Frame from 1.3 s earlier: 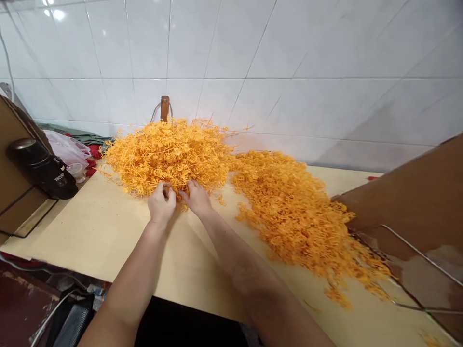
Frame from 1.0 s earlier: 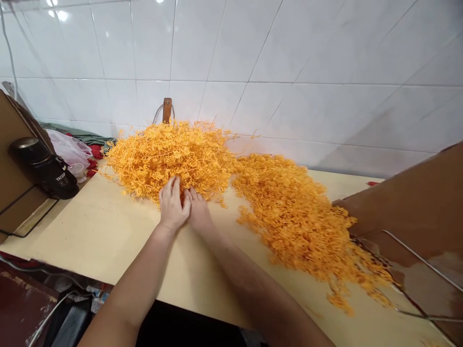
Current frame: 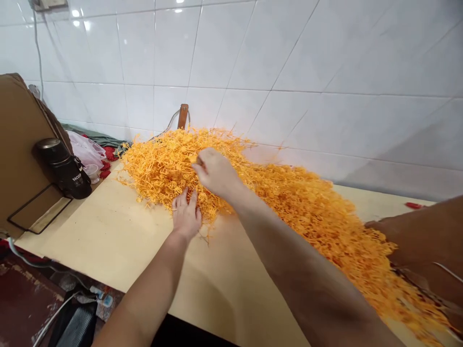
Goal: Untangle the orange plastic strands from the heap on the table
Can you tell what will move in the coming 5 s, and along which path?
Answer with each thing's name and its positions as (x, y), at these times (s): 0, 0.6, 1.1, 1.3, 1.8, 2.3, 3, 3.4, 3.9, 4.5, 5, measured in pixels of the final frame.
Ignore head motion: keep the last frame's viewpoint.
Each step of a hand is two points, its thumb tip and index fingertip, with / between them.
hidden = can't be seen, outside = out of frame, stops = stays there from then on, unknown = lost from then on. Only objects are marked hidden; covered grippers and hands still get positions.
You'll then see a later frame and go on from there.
tangled heap of orange plastic strands: (184, 170) (191, 168) (197, 165) (196, 165) (199, 169) (205, 172) (202, 170) (202, 170) (201, 168) (202, 169) (204, 171)
small orange plastic sprig: hidden hidden hidden hidden hidden hidden hidden hidden (196, 241) (198, 249) (206, 261)
right hand: (195, 164)/(196, 168) (270, 196)/(278, 207) (221, 223)/(224, 225) (220, 224)/(222, 227) (207, 225)/(207, 228) (207, 227)/(209, 231) (231, 222)/(219, 228) (217, 231)/(215, 239) (202, 247)/(210, 253) (212, 244)/(214, 253) (228, 224)/(225, 230)

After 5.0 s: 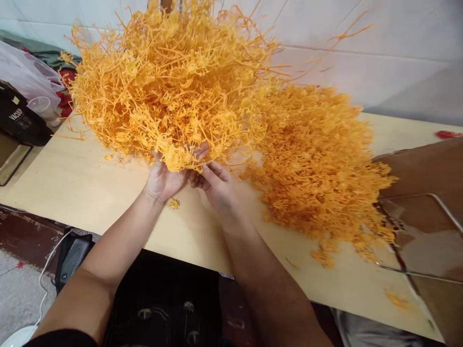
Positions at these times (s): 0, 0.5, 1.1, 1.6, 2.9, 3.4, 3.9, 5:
small bunch of orange plastic sprigs: hidden hidden hidden hidden (196, 173) (198, 179) (213, 172) (214, 175)
left hand: (160, 140)/(192, 145) (201, 162)/(201, 169) (177, 159)/(186, 152) (180, 147)/(201, 148) (189, 155)/(207, 157) (187, 155)/(211, 154) (180, 153)/(211, 148) (180, 145)/(214, 146)
right hand: (200, 164)/(198, 171) (195, 165)/(195, 174) (182, 205)/(184, 213) (339, 160)/(324, 178) (191, 175)/(193, 179) (197, 169)/(199, 182) (214, 159)/(210, 172) (213, 164)/(213, 175)

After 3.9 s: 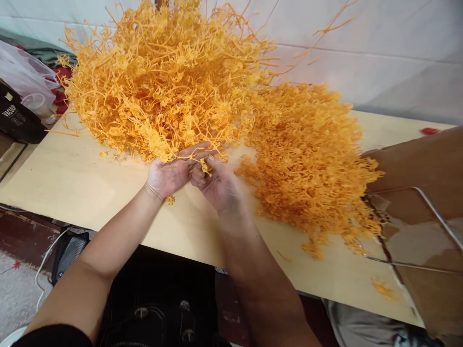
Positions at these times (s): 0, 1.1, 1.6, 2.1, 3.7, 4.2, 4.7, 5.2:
tangled heap of orange plastic strands: (166, 84) (168, 83) (168, 84) (167, 86) (163, 88) (165, 86) (157, 87) (154, 92)
small orange plastic sprig: (170, 200) (170, 200) (170, 200) (170, 200) hidden (178, 198) (286, 178) hidden
small bunch of orange plastic sprigs: (205, 168) (206, 170) (187, 173) (162, 218) hidden (179, 198) (287, 178) hidden
left hand: (174, 149)/(204, 144) (174, 141)/(207, 142) (190, 154)/(191, 159) (181, 155)/(185, 157) (150, 138)/(206, 137) (158, 140)/(198, 142) (186, 149)/(196, 160) (199, 168)/(202, 170)
right hand: (206, 154)/(203, 167) (205, 159)/(206, 171) (182, 173)/(188, 183) (160, 224)/(163, 228) unknown

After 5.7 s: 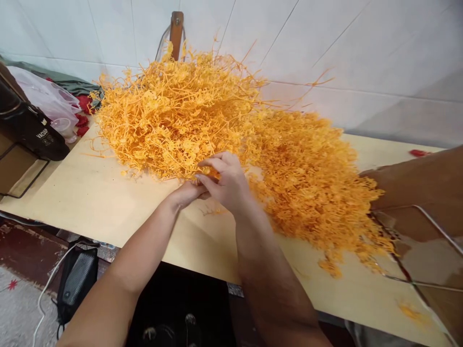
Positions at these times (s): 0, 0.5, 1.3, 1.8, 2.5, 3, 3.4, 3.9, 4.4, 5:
small bunch of orange plastic sprigs: hidden hidden hidden hidden hidden (211, 172) (209, 175) (228, 173) (215, 179) (212, 183)
left hand: (220, 185)/(214, 186) (208, 166)/(217, 170) (196, 163)/(192, 172) (210, 183)/(212, 185) (214, 173)/(214, 178) (210, 166)/(208, 167) (209, 167)/(204, 167) (205, 171)/(206, 170) (203, 180)/(210, 171) (209, 179)/(211, 182)
right hand: (198, 173)/(198, 168) (207, 171)/(210, 177) (182, 202)/(189, 209) (216, 173)/(220, 172) (218, 170)/(219, 178) (207, 178)/(209, 179) (205, 178)/(202, 190) (218, 175)/(214, 176) (205, 177)/(209, 182) (212, 178)/(224, 188)

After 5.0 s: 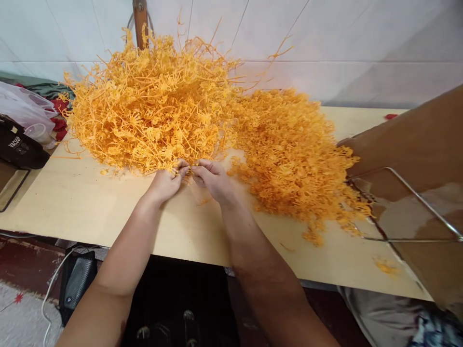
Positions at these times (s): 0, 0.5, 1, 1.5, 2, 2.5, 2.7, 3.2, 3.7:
small bunch of orange plastic sprigs: (190, 173) (255, 164) (274, 152) hidden hidden hidden hidden hidden hidden
left hand: (188, 169)/(191, 172) (186, 162)/(182, 166) (178, 165)/(177, 161) (180, 170)/(178, 161) (192, 172)/(186, 168) (182, 158)/(183, 163) (186, 159)/(185, 163) (191, 164)/(187, 166) (180, 161)/(176, 163)
right hand: (189, 168)/(202, 176) (248, 153)/(247, 170) (263, 153)/(265, 147) (198, 161)/(199, 157) (190, 163)/(198, 169) (185, 167)/(192, 164) (186, 166)/(190, 166) (182, 171)/(189, 177) (181, 174)/(184, 183)

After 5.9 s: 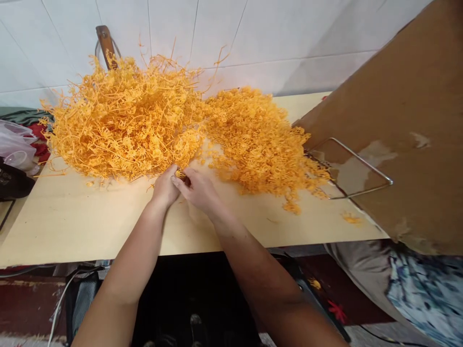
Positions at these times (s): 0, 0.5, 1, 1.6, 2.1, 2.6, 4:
small bunch of orange plastic sprigs: (181, 175) (187, 194) (269, 151) hidden hidden hidden hidden
right hand: (174, 179)/(183, 185) (181, 206)/(195, 219) (261, 147)/(258, 160) (212, 153)/(221, 143) (233, 152)/(231, 153) (208, 167)/(210, 166) (203, 180)/(195, 173)

